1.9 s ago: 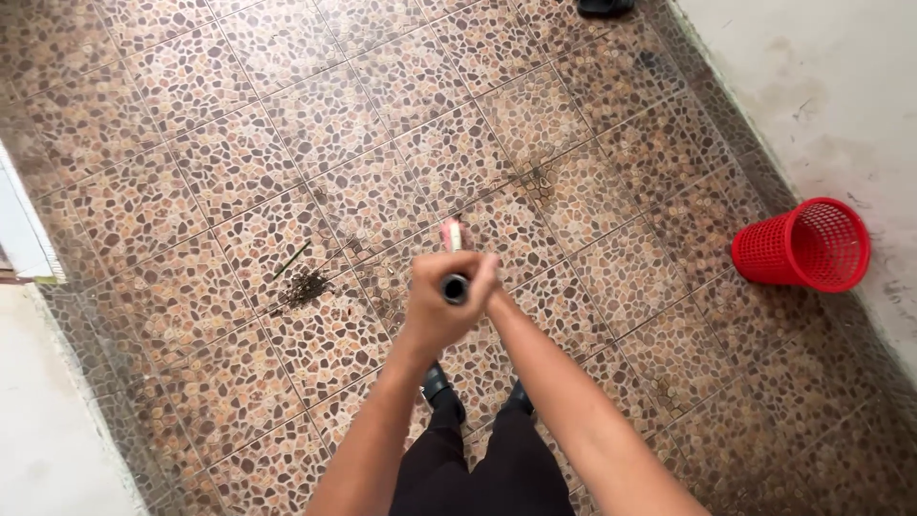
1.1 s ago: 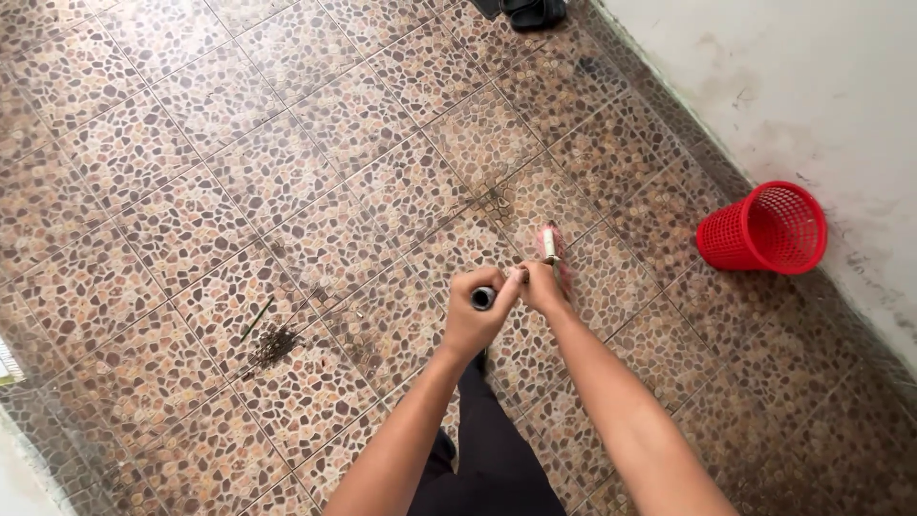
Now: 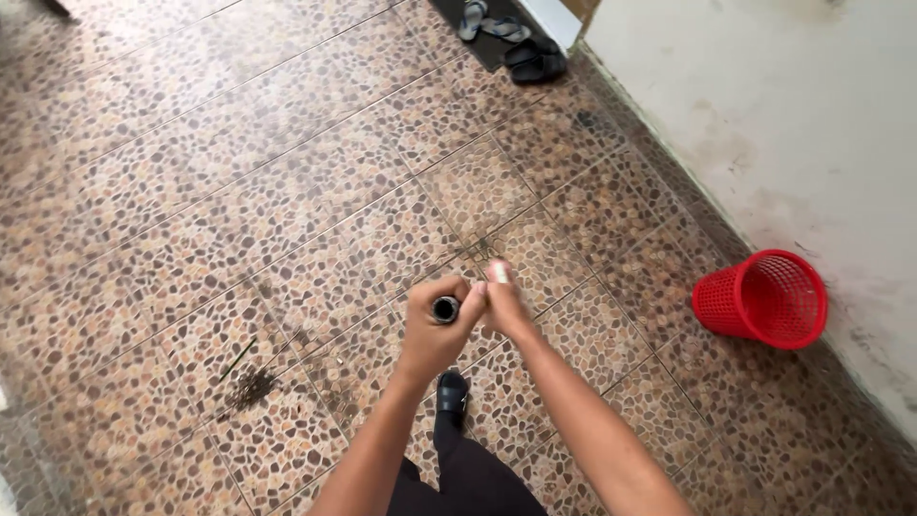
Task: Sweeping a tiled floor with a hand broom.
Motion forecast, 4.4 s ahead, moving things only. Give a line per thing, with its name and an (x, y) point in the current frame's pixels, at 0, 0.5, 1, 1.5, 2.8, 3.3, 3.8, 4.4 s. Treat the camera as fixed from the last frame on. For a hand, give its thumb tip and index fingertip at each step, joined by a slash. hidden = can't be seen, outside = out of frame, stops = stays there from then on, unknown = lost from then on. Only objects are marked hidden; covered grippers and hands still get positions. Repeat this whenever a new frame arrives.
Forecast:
broom with brown handle and pink bristles: (476, 298) (494, 300) (371, 293) (455, 287) (477, 313) (457, 358) (323, 413) (364, 432)
left hand: (483, 287)/(464, 315) (478, 291)/(459, 317) (398, 278)/(386, 308) (452, 275)/(437, 301) (463, 304)/(446, 335) (430, 358)/(417, 384) (293, 446)/(284, 484) (301, 472)/(302, 496)
right hand: (477, 277)/(474, 279) (486, 298)/(487, 301) (379, 266)/(363, 276) (467, 269)/(464, 258) (482, 308)/(476, 305) (462, 345)/(463, 347) (341, 376)/(337, 389) (389, 407)/(386, 413)

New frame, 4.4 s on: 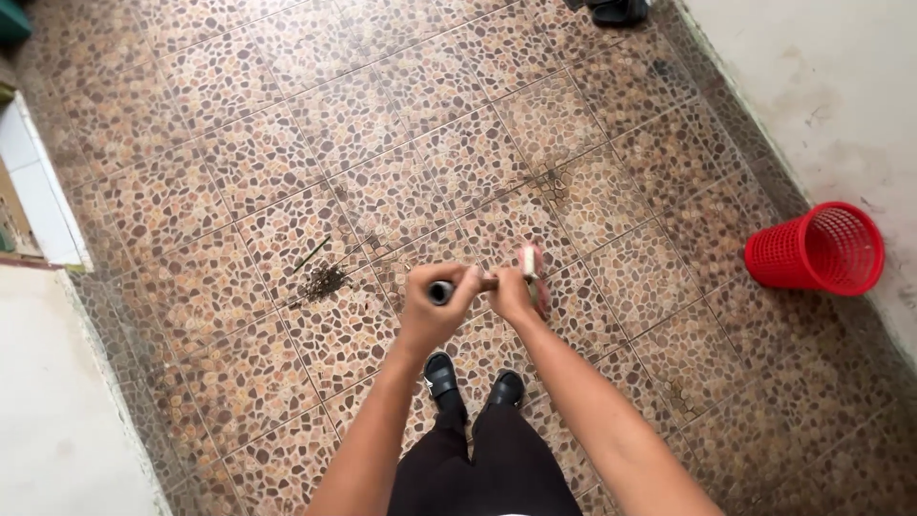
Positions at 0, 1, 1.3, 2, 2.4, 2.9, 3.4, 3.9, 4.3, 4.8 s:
broom with brown handle and pink bristles: (489, 282) (386, 234) (391, 218) (359, 318) (378, 432) (387, 447) (367, 343) (360, 274) (346, 258) (355, 344)
left hand: (474, 273)/(473, 294) (370, 219)/(365, 249) (366, 205)/(368, 236) (301, 352)/(343, 375) (320, 501)/(376, 508) (339, 428)/(384, 433) (311, 336)/(355, 342) (311, 256)/(349, 268) (314, 278)/(353, 285) (306, 384)/(359, 390)
right hand: (489, 284)/(485, 289) (390, 235)/(395, 233) (394, 227)/(393, 224) (373, 311)/(370, 307) (389, 410)/(379, 414) (361, 425)/(387, 428) (344, 336)/(362, 343) (344, 281)/(347, 299) (360, 273)/(355, 273) (370, 347)/(367, 352)

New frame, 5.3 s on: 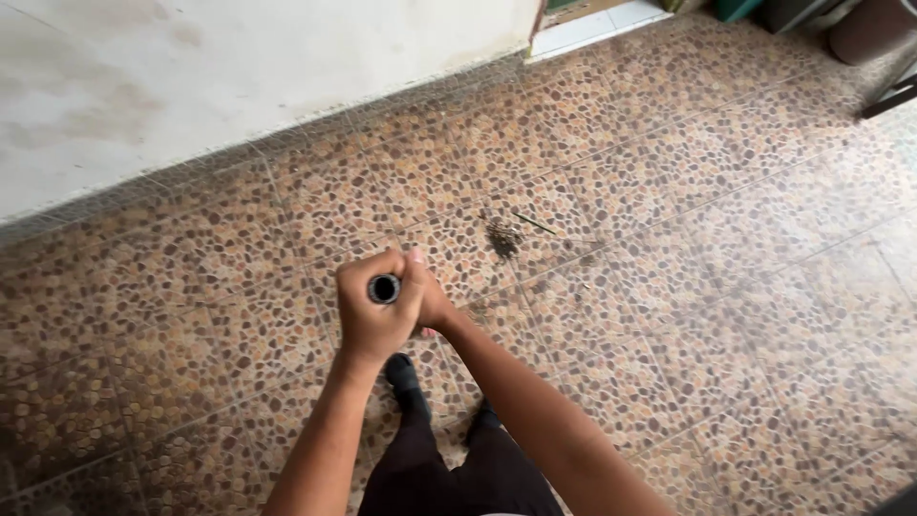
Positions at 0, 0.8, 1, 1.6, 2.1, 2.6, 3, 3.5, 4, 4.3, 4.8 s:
broom with brown handle and pink bristles: (401, 291) (443, 228) (468, 214) (539, 203) (572, 203) (553, 189) (480, 173) (367, 158) (399, 146) (437, 166) (534, 187)
small pile of dark debris: (502, 238) (502, 238) (502, 238) hidden hidden (604, 202) (571, 195) (571, 195) (571, 195) (571, 195) (575, 225)
thin green twig: (534, 224) (534, 224) (534, 224) (534, 224) (550, 205) (567, 184) (554, 190) stops
left hand: (418, 253)/(407, 296) (488, 191)/(470, 226) (514, 171)/(494, 205) (595, 164)/(574, 195) (607, 168)/(591, 195) (564, 151)/(543, 185) (509, 123)/(482, 160) (385, 105)/(364, 140) (431, 110)/(409, 143) (461, 114)/(441, 145) (539, 156)/(519, 184)
right hand: (380, 284)/(386, 286) (442, 208)/(434, 223) (471, 201)/(458, 216) (537, 188)/(507, 198) (542, 205)/(547, 213) (523, 198)/(523, 202) (452, 185)/(455, 181) (356, 155)/(357, 169) (413, 138)/(389, 150) (435, 166)/(432, 166) (508, 198)/(512, 203)

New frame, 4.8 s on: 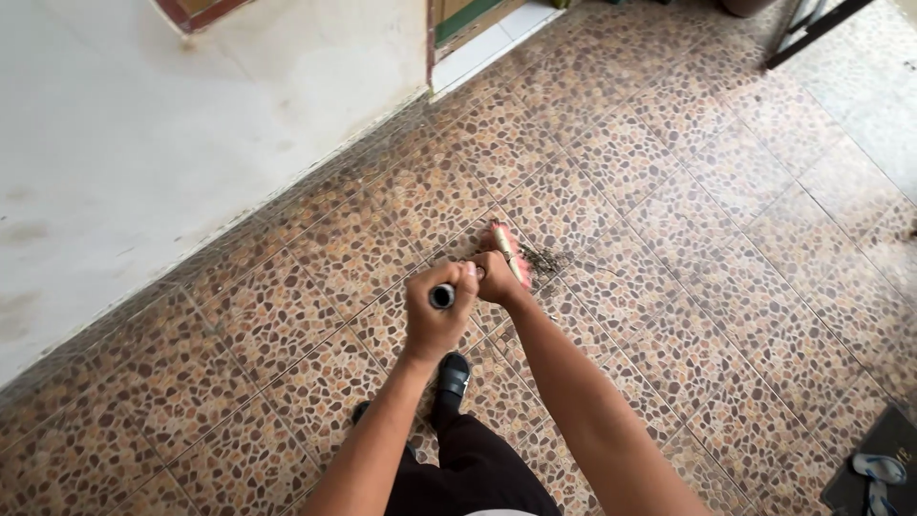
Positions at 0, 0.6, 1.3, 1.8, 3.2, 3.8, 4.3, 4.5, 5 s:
broom with brown handle and pink bristles: (479, 274) (416, 258) (270, 205) (265, 208) (335, 196) (363, 196) (206, 146) (139, 127) (97, 98)
small pile of dark debris: (537, 262) (514, 236) stops
left hand: (468, 271)/(458, 303) (398, 242)/(385, 281) (283, 173)/(275, 202) (222, 173)/(217, 204) (327, 161)/(318, 186) (331, 153)/(320, 185) (181, 83)/(167, 122) (118, 71)/(101, 106) (86, 49)/(86, 80)
right hand: (460, 277)/(466, 278) (397, 256)/(403, 256) (291, 194)/(285, 208) (307, 187)/(299, 197) (358, 192)/(347, 187) (353, 201)/(355, 211) (215, 162)/(223, 152) (149, 132)/(157, 143) (127, 99)/(125, 105)

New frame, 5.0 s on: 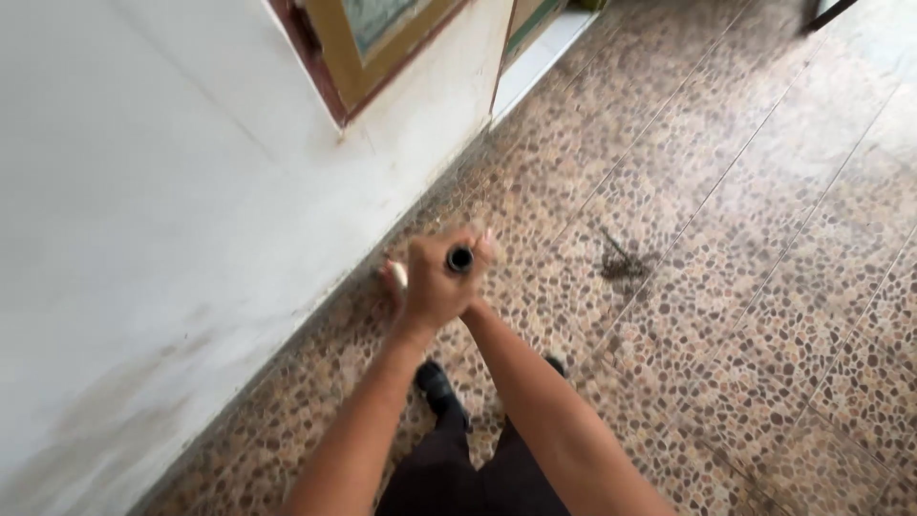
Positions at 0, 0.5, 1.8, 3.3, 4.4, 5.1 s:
broom with brown handle and pink bristles: (434, 271) (474, 271) (430, 255) (577, 196) (597, 172) (506, 135)
left hand: (488, 246)/(473, 269) (498, 257)/(480, 287) (468, 234)/(454, 256) (642, 179)/(617, 200) (655, 126)/(632, 160) (567, 76)/(548, 104)
right hand: (421, 257)/(412, 260) (452, 277)/(460, 273) (412, 237)/(405, 248) (545, 179)/(534, 192) (547, 180)/(548, 190) (469, 151)/(473, 144)

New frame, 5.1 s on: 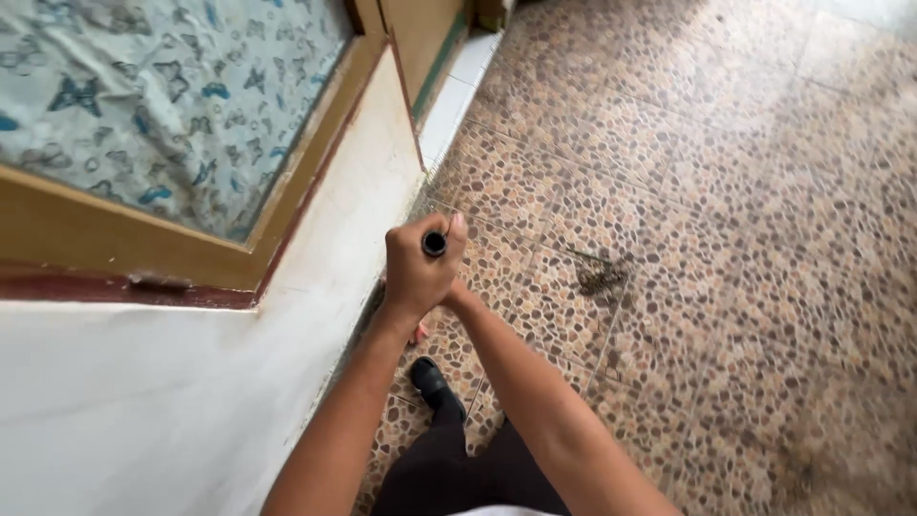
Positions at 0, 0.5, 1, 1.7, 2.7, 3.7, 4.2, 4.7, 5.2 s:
broom with brown handle and pink bristles: (426, 265) (499, 276) (503, 271) (441, 217) (538, 151) (582, 171) (626, 193) (721, 294) (726, 330)
small pile of dark debris: (603, 278) (603, 278) (603, 278) (603, 278) (603, 278) (603, 278) (603, 278) (754, 284) (760, 310)
thin green twig: (589, 257) (630, 247) (656, 229) stops
left hand: (464, 218)/(454, 248) (491, 264)/(484, 291) (511, 255)/(497, 281) (479, 168)/(457, 200) (574, 91)/(557, 128) (625, 128)/(615, 155) (690, 156)/(663, 173) (796, 268)/(769, 277) (810, 318)/(768, 320)
right hand: (396, 273)/(399, 263) (481, 276)/(484, 276) (482, 260)/(483, 270) (417, 214)/(424, 216) (499, 169)/(503, 172) (545, 184)/(544, 184) (587, 207)/(586, 205) (687, 288)/(684, 293) (683, 325)/(679, 325)

